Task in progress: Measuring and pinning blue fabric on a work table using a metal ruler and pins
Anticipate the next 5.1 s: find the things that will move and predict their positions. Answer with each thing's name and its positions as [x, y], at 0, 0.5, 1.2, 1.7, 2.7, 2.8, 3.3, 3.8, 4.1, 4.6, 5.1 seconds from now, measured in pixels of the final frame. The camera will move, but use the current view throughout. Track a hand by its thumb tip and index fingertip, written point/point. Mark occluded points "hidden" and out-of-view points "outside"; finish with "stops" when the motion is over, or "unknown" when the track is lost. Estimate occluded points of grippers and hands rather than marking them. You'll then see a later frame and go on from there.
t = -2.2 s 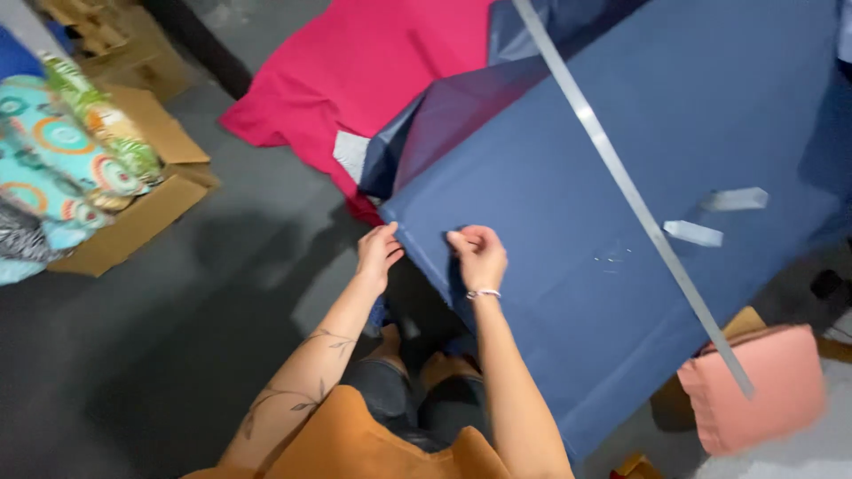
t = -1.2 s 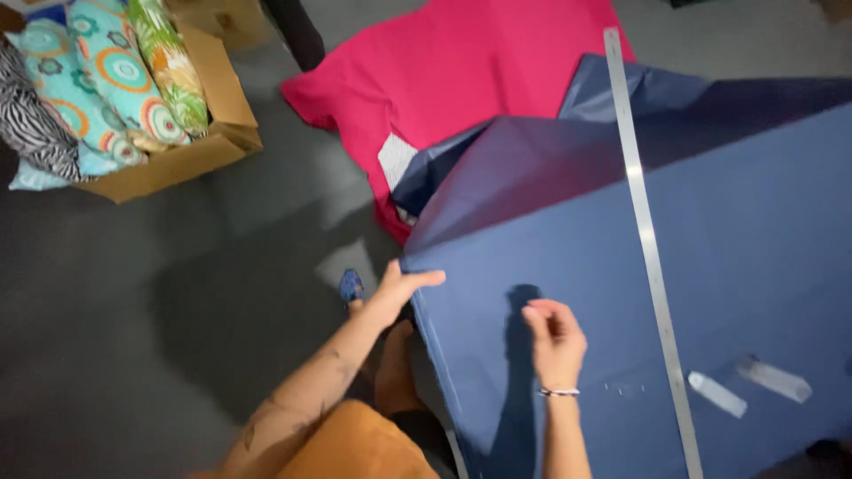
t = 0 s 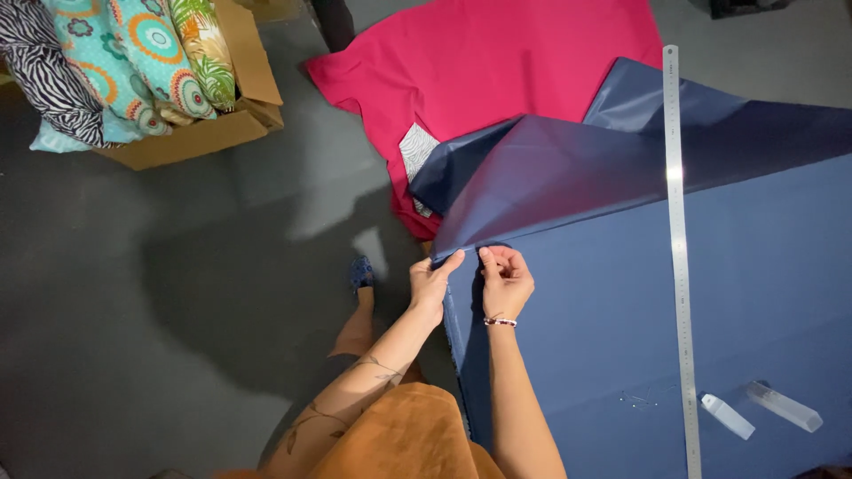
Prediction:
blue fabric: [732, 286] [731, 286] [727, 293] [727, 292] [729, 296] [726, 297] [754, 308] [764, 336] [767, 335] [745, 369] [728, 346]
small sewing pin: [479, 249] [476, 245] [477, 244] [476, 245] [470, 251] [462, 257] [462, 257] hidden hidden hidden hidden
left hand: [469, 248]/[461, 257] [470, 251]/[464, 254] [469, 250]/[465, 256] [464, 244]/[461, 247] [455, 238]/[455, 251] [449, 239]/[451, 248] [437, 252]/[430, 256] [422, 236]/[417, 252] [436, 271]/[421, 273] [459, 341]/[445, 341] [468, 380]/[450, 378]
right hand: [482, 249]/[489, 251] [484, 247]/[491, 248] [485, 246]/[492, 247] [486, 247]/[490, 249] [483, 252]/[485, 250] [492, 252]/[491, 251] [577, 343]/[568, 338] outside/[629, 477] outside outside outside

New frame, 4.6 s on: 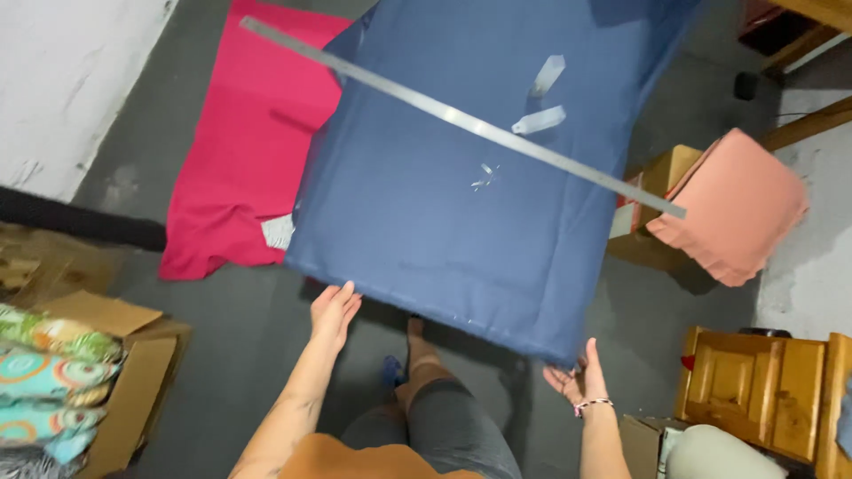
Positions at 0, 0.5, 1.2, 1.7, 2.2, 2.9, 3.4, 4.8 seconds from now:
blue fabric: [493, 93] [485, 96] [494, 73] [488, 75] [487, 79] [489, 80] [489, 82] [520, 114]
small sewing pin: hidden hidden [474, 189] [441, 249] [402, 301] [397, 301] [390, 298] [459, 321]
left hand: [351, 284]/[345, 295] [393, 298]/[386, 311] [397, 304]/[397, 308] [405, 301]/[400, 306] [399, 303]/[395, 305] [383, 296]/[386, 298] [384, 294]/[384, 297] [546, 335]/[532, 341]
right hand: [591, 339]/[568, 348] [579, 349]/[586, 337] [475, 190]/[479, 193] [444, 244]/[443, 245] [405, 306]/[405, 302] [400, 301]/[398, 301] [393, 300]/[417, 279] [556, 333]/[552, 327]

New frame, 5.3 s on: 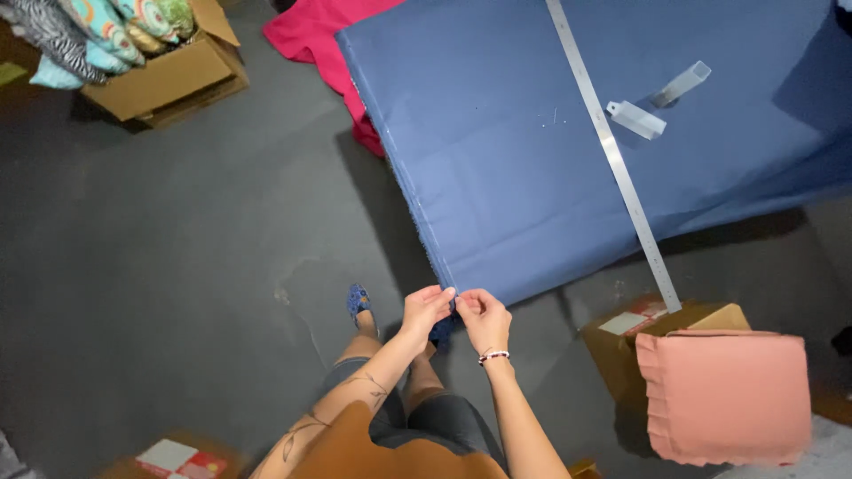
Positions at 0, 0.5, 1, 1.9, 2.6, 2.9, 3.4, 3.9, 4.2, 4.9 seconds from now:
blue fabric: [626, 93] [625, 80] [630, 84] [627, 84] [627, 74] [632, 77] [619, 92] [599, 97] [593, 106] [588, 124]
small sewing pin: [457, 295] [457, 298] [457, 293] [456, 284] [402, 219] stops
left hand: [455, 290]/[448, 289] [455, 291]/[451, 285] [447, 282]/[451, 287] [450, 281]/[455, 287] [477, 315]/[466, 305] [473, 313]/[462, 300] [444, 252]/[444, 258] [403, 241]/[393, 258] [403, 249]/[379, 260] [402, 266]/[379, 278]
right hand: [458, 302]/[461, 298] [454, 299]/[464, 301] [460, 297]/[461, 294] [467, 276]/[475, 291] [540, 292]/[524, 305] [552, 292]/[535, 302] [631, 270]/[611, 280] [768, 231]/[750, 238] [791, 205]/[776, 224] [797, 223]/[796, 247]

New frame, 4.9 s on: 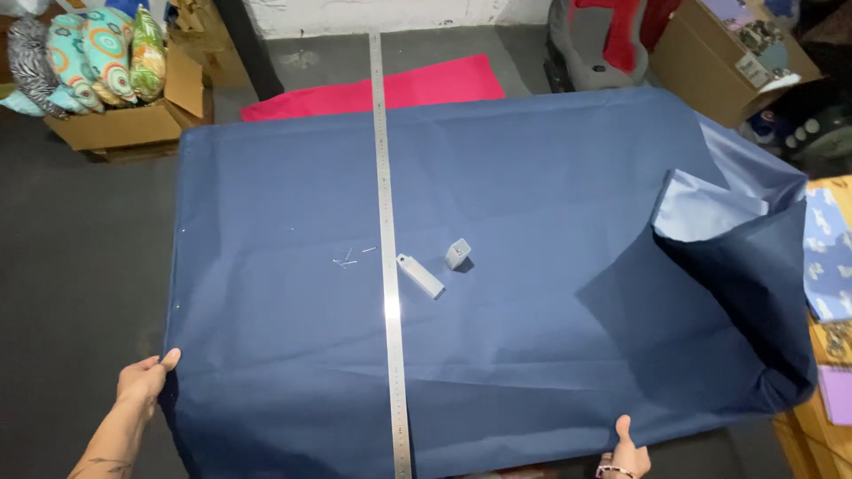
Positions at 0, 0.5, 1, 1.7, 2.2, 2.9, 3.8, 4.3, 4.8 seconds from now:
blue fabric: [453, 259] [443, 274] [428, 263] [404, 274] [401, 286] [427, 242] [456, 210] stops
long metal ruler: [389, 253] [389, 253] [389, 253] [358, 234] [346, 239] [413, 205] [385, 197] [470, 155] [684, 200]
left hand: [180, 352]/[160, 359] [166, 358]/[148, 364] [160, 367]/[155, 368] [167, 412]/[177, 397] [158, 392]/[162, 385] [179, 321]/[179, 331] [297, 198]/[296, 204] [402, 97]/[403, 98] [668, 228]/[681, 228]
right hand: [626, 416]/[623, 444] [627, 442]/[626, 465] [518, 430]/[521, 426] [359, 403]/[378, 420] [378, 415]/[396, 427] [572, 217]/[603, 218] [547, 163]/[553, 162] [578, 157]/[582, 169] [599, 337]/[610, 339]

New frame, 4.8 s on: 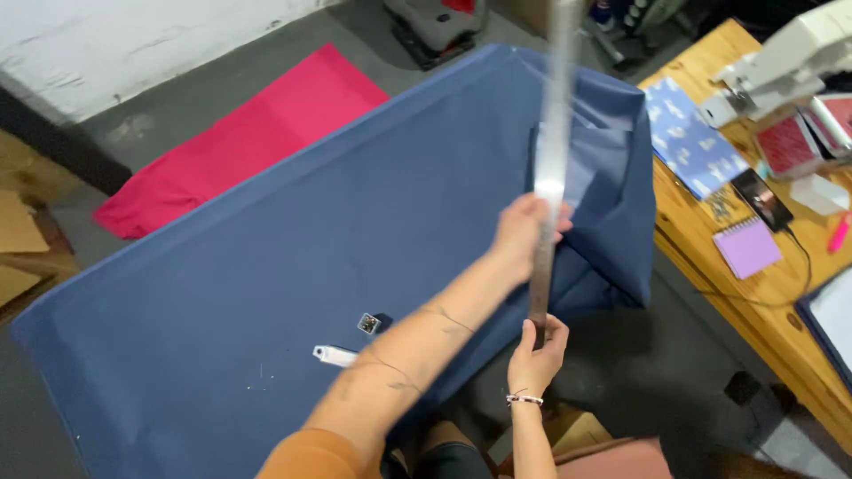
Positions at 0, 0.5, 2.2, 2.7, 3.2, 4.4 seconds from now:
blue fabric: [359, 266] [359, 266] [396, 228] [431, 267] [461, 277] [475, 303]
long metal ruler: [551, 166] [625, 317] [471, 277] [479, 276] [499, 279] [483, 263]
left hand: [546, 205]/[557, 200] [671, 315]/[616, 305] [519, 204]/[488, 169] [522, 204]/[490, 170] [520, 207]/[489, 172] [512, 207]/[481, 174]
right hand: [532, 323]/[541, 320] [741, 381]/[715, 342] [523, 349]/[518, 346] [556, 372]/[552, 369] [610, 401]/[613, 398] [634, 400]/[631, 405]

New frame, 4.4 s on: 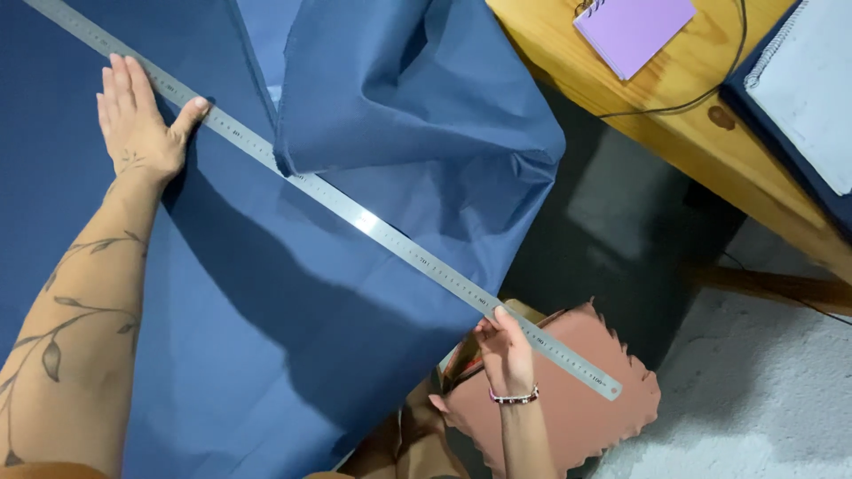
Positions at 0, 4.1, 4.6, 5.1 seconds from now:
blue fabric: [240, 266] [248, 249] stops
long metal ruler: [304, 180] [351, 179] [308, 180] [289, 164]
right hand: [499, 309]/[494, 318] [535, 341]/[534, 349] [512, 324]/[509, 328] [507, 321]/[504, 325]

